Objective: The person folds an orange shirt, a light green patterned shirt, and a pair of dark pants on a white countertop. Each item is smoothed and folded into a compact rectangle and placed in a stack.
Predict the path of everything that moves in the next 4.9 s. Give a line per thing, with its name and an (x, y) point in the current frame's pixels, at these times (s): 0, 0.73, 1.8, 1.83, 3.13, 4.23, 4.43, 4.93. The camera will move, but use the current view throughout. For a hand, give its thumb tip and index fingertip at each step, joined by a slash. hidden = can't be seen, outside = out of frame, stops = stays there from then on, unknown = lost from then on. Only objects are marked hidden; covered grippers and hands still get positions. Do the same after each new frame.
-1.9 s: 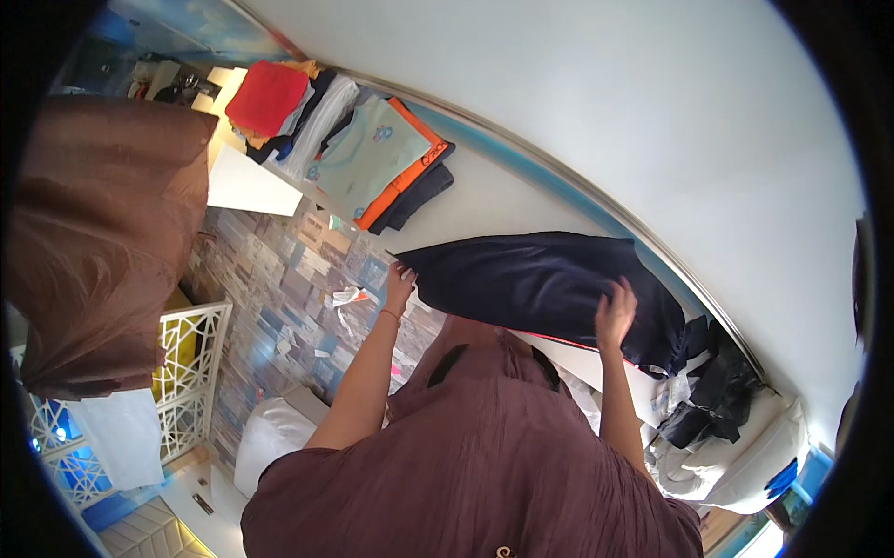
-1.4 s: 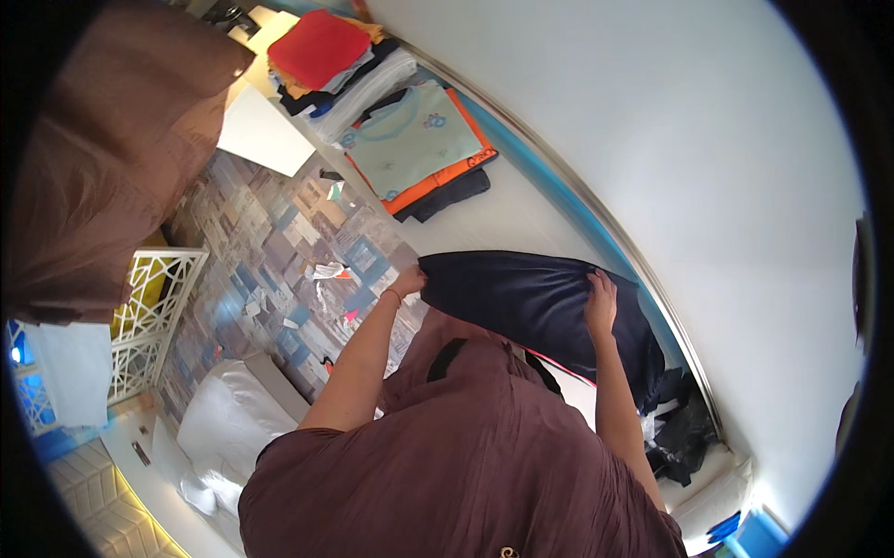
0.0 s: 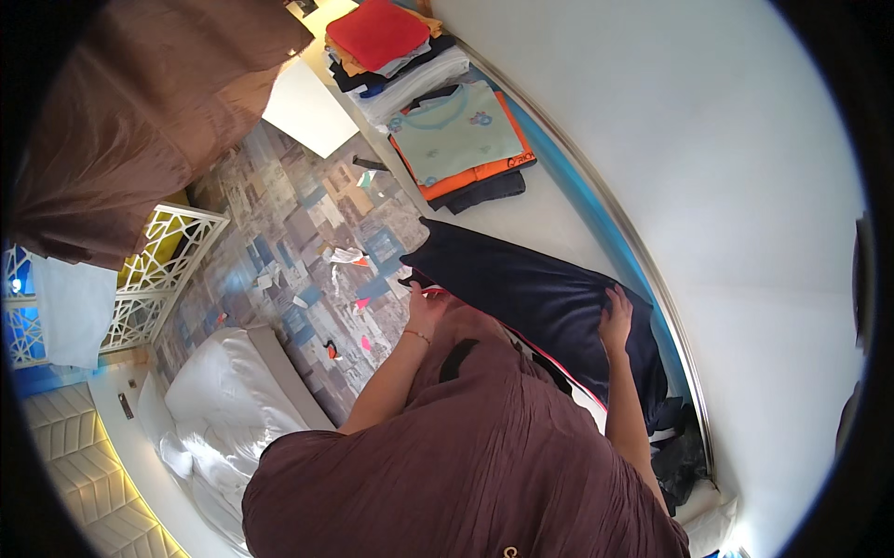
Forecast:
navy pants with red and white side stripes: (545, 304) (556, 319) (601, 326) (599, 322) (599, 344) (594, 343) (601, 346) (576, 338)
left hand: (412, 278)/(429, 274) (424, 264)/(446, 264) (536, 339)/(549, 323) (548, 356)/(569, 339) (526, 266)/(522, 259) (525, 258)/(519, 255) (542, 255)/(538, 260) (501, 257)/(493, 248)
right hand: (606, 314)/(609, 289) (603, 376)/(623, 370) (597, 334)/(581, 328) (597, 326)/(572, 320) (534, 321)/(534, 333) (507, 318)/(510, 336) (510, 319)/(517, 325) (462, 302)/(459, 316)

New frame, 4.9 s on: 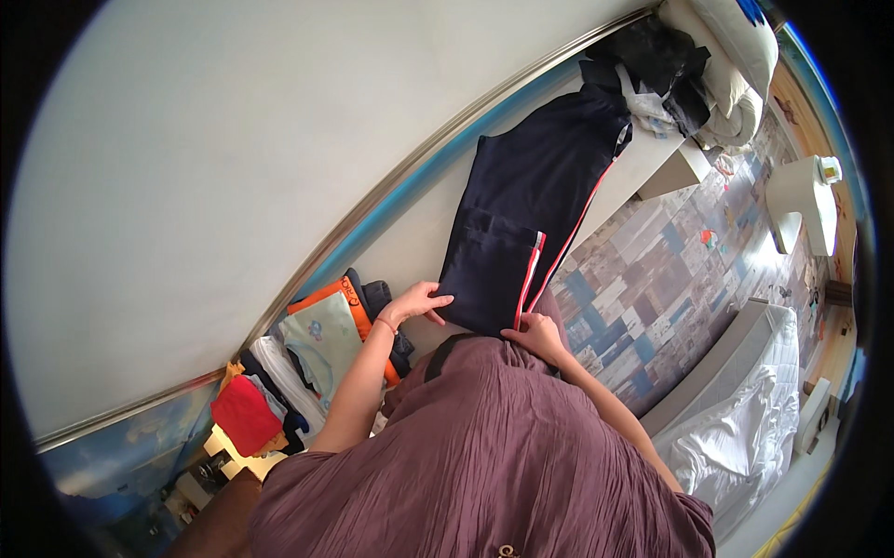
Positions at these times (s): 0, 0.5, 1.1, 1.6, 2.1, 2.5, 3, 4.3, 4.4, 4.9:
navy pants with red and white side stripes: (531, 202) (530, 202) (530, 200) (529, 201) (529, 196) (530, 192) (533, 185) (507, 223) (503, 218) (508, 216)
left hand: (453, 295)/(445, 301) (462, 257)/(451, 247) (456, 232)/(452, 230) (508, 265)/(509, 241) (511, 255)/(521, 226) (510, 240)/(524, 217) (502, 234)/(525, 207) (420, 379)/(418, 366) (413, 359)/(409, 346) (450, 293)/(432, 283)
right hand: (501, 332)/(517, 331) (525, 275)/(543, 273) (525, 271)/(538, 266) (529, 247)/(547, 238) (530, 277)/(528, 279) (519, 287)/(525, 289) (515, 240)/(520, 239) (573, 130)/(573, 109) (582, 123)/(584, 102) (553, 155)/(545, 131)

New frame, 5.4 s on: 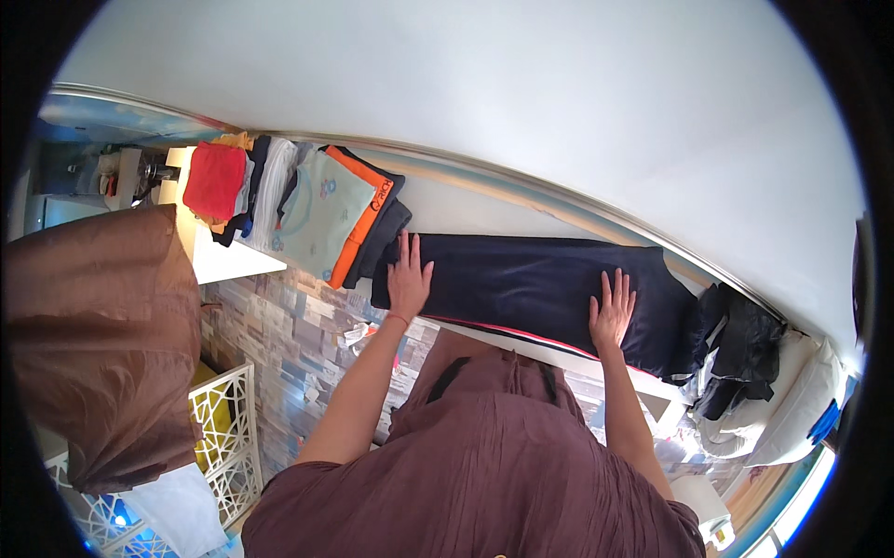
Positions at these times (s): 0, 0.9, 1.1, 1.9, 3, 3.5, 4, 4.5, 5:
navy pants with red and white side stripes: (545, 293) (545, 293) (545, 293) (545, 293) (557, 297) (569, 301) (584, 307) stops
left hand: (434, 263)/(418, 236) (438, 269)/(438, 245) (431, 257)/(437, 234) (465, 294)/(476, 261) (439, 241)/(455, 268) (431, 255)/(458, 276) (456, 276)/(460, 276) (488, 277)/(504, 257) (503, 272)/(481, 259)
right hand: (594, 298)/(607, 273) (637, 257)/(643, 241) (639, 258)/(647, 241) (542, 322)/(551, 294) (420, 322)/(423, 307) (438, 327)/(446, 313) (475, 324)/(463, 329) (530, 327)/(523, 326) (493, 328)/(488, 328)

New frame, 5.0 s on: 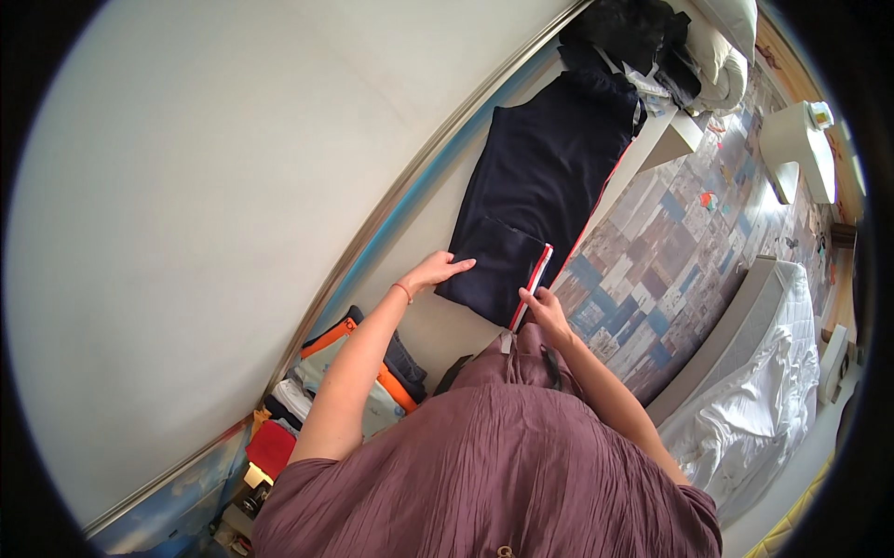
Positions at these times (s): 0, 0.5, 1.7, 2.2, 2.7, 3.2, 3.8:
navy pants with red and white side stripes: (536, 193) (538, 188) (533, 199) (518, 220) (534, 188) (526, 197) (522, 203)
left hand: (473, 260)/(455, 275) (477, 221)/(470, 205) (476, 292)/(485, 259) (430, 284)/(462, 275) (464, 239)/(467, 226) (459, 228)/(439, 257) (457, 250)/(438, 262)
right hand: (522, 289)/(523, 294) (547, 254)/(557, 247) (525, 288)/(525, 260) (532, 321)/(508, 288) (549, 260)/(537, 260) (538, 260)/(532, 275) (539, 269)/(545, 271)

